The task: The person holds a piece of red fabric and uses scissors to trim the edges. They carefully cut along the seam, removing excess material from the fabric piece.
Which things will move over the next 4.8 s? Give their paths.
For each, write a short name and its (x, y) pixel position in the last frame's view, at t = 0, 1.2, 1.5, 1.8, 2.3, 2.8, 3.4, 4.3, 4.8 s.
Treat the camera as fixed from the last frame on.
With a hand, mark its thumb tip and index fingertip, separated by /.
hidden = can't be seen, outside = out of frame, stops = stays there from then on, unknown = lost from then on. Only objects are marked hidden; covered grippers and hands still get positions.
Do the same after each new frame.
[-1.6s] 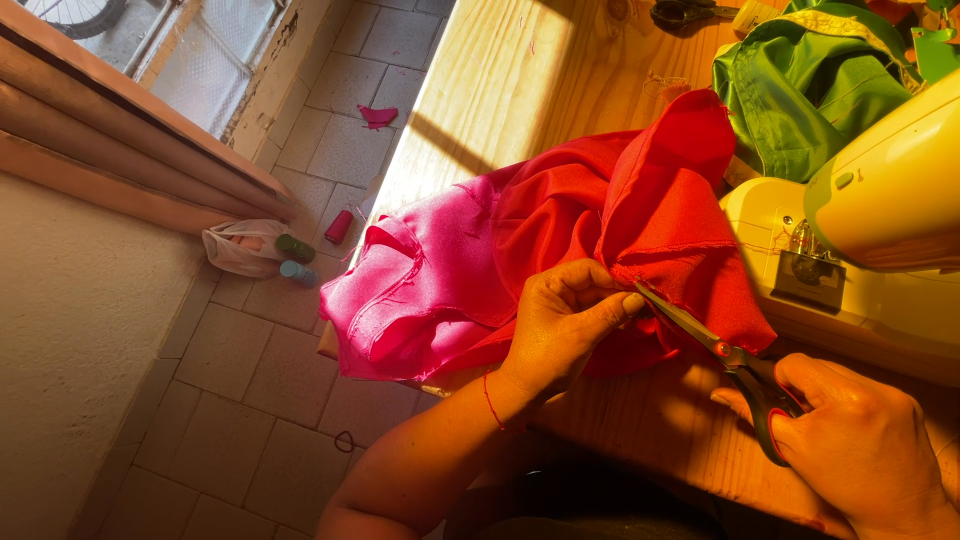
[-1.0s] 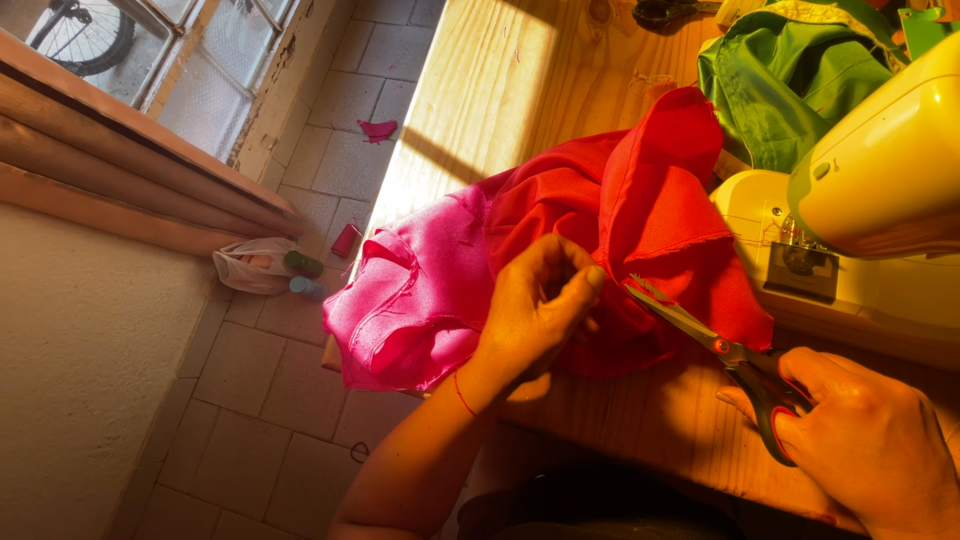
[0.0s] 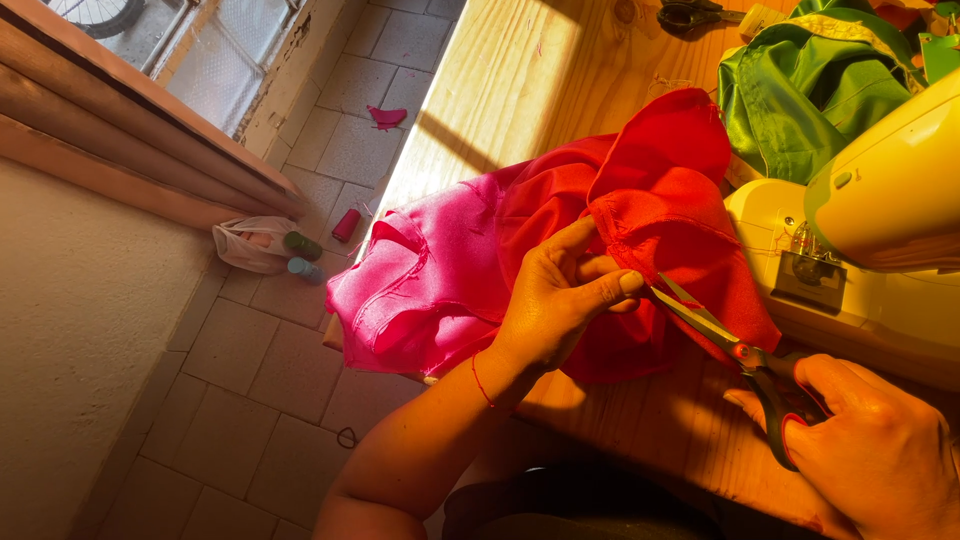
red and pink fabric garment: (555, 219) (554, 228) (555, 227) (555, 226) (554, 227) (555, 229) (554, 229) (555, 233) (581, 256)
scissors with black and red handles: (744, 354) (742, 348) (745, 347) (749, 351) (755, 356) (748, 352) (755, 358) (740, 324) (686, 364)
left hand: (637, 278)/(632, 217) (648, 287)/(652, 234) (655, 291)/(658, 238) (660, 293)/(657, 226) (655, 293)/(648, 304) (663, 299)/(655, 312) (657, 294)/(653, 308) (672, 284)/(664, 292) (633, 144)/(619, 154)
right hand: (736, 396)/(799, 404) (750, 389)/(795, 377) (759, 391)/(795, 379) (758, 387)/(810, 398) (756, 394)/(805, 395) (746, 385)/(793, 391) (782, 396)/(816, 409) (720, 339)/(736, 332) (698, 363)/(727, 380)

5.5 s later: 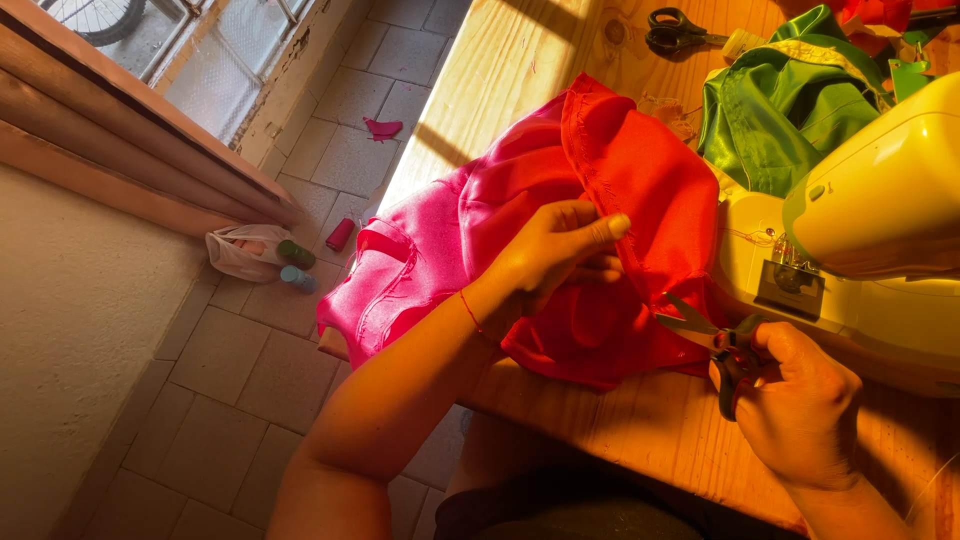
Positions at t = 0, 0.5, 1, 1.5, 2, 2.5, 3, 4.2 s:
red and pink fabric garment: (533, 202) (542, 233) stops
scissors with black and red handles: (725, 342) (762, 362) (745, 386) (749, 401) (751, 399) (745, 395) (741, 387) (737, 387)
left hand: (621, 220)/(622, 225) (648, 303)/(648, 293) (663, 322)/(662, 298) (660, 308)/(655, 300) (667, 319)/(660, 304) (668, 321)/(659, 302) (666, 325)/(660, 302) (674, 333)/(669, 308)
right hand: (719, 359)/(738, 358) (717, 427)/(768, 379) (728, 442)/(811, 464) (737, 460)/(814, 480) (740, 456)/(820, 479) (736, 449)/(824, 476) (734, 442)/(816, 467) (729, 448)/(807, 467)

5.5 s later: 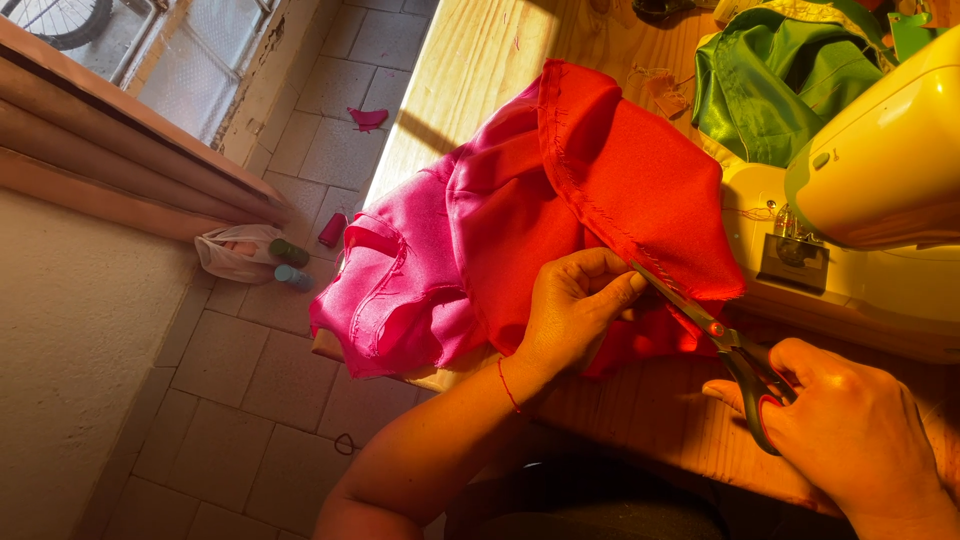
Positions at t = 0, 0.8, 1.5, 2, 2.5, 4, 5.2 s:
scissors with black and red handles: (720, 333) (726, 340) (734, 345) (727, 337) (736, 342) (736, 345) (743, 346)
right hand: (717, 398)/(794, 396) (718, 402)/(781, 401) (726, 404)/(800, 413) (718, 393)/(794, 400) (731, 395)/(806, 405) (730, 396)/(806, 402) (740, 392)/(821, 413)

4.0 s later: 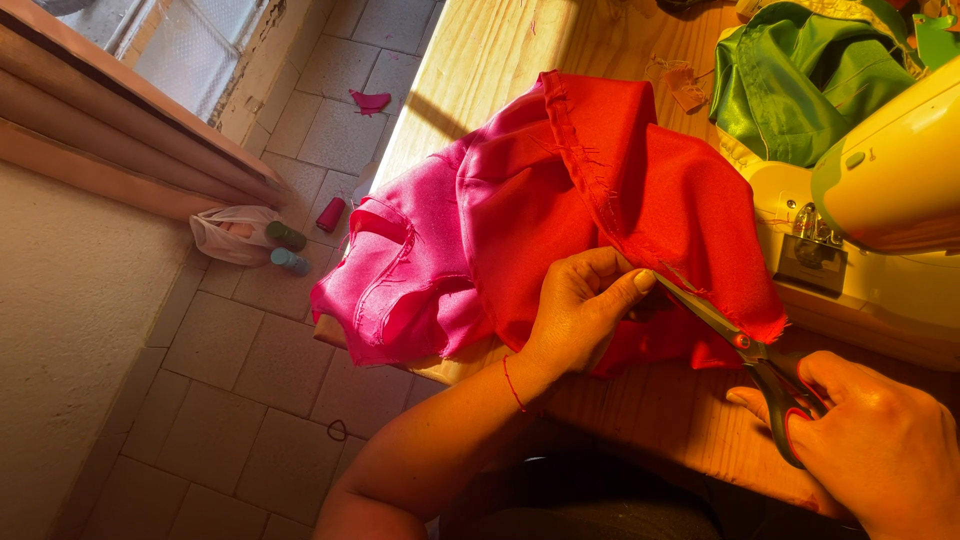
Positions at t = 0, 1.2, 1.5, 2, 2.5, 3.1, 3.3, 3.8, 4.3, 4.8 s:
left hand: (651, 274)/(662, 275) (650, 269)/(651, 278) (655, 274)/(652, 287) (662, 278)/(652, 296) (654, 273)/(659, 276) (659, 277)/(661, 285) stops
right hand: (737, 397)/(814, 406) (747, 393)/(828, 417) (736, 389)/(806, 400) (730, 392)/(801, 405) (734, 394)/(803, 399) (732, 386)/(789, 385) (732, 387)/(791, 390) (731, 395)/(802, 406) (730, 390)/(793, 392) (732, 391)/(801, 402)

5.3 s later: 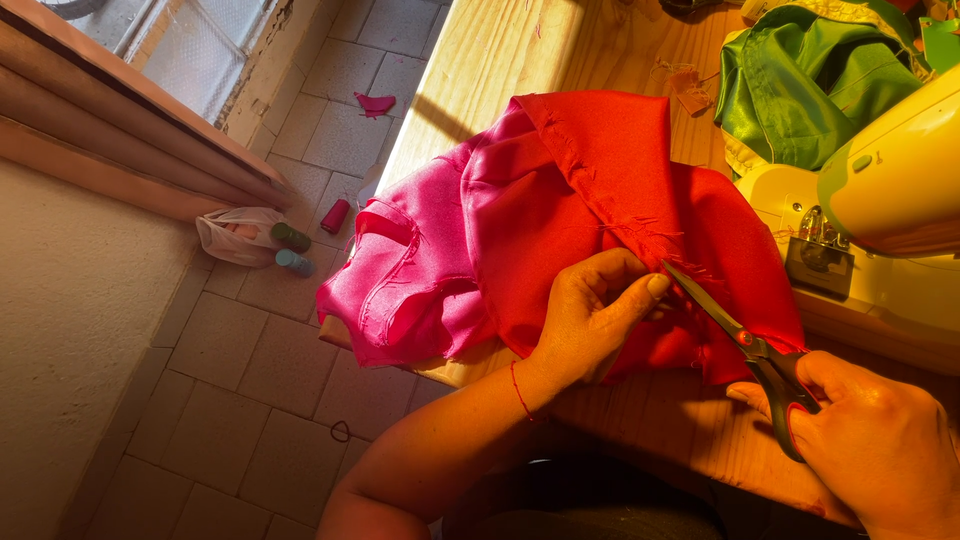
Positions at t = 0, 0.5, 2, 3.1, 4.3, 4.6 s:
left hand: (662, 279)/(660, 293) (668, 282)/(664, 295) (648, 268)/(650, 274) (664, 283)/(669, 282) (663, 289)/(675, 284) (647, 272)/(654, 281)

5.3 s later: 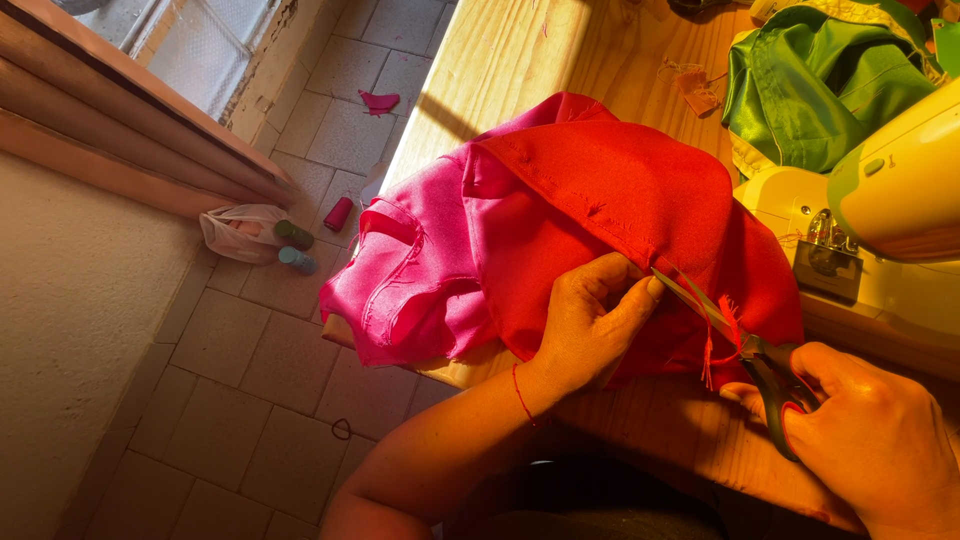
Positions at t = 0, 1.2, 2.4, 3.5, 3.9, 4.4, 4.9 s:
scissors with black and red handles: (746, 343) (747, 345) (740, 335) (742, 334) (744, 336) (738, 331) (733, 325)
left hand: (660, 280)/(661, 295) (647, 272)/(653, 285) (647, 274)/(633, 302) (648, 275)/(630, 301) (637, 269)/(625, 296) (646, 279)/(651, 274) (651, 284)/(666, 274)

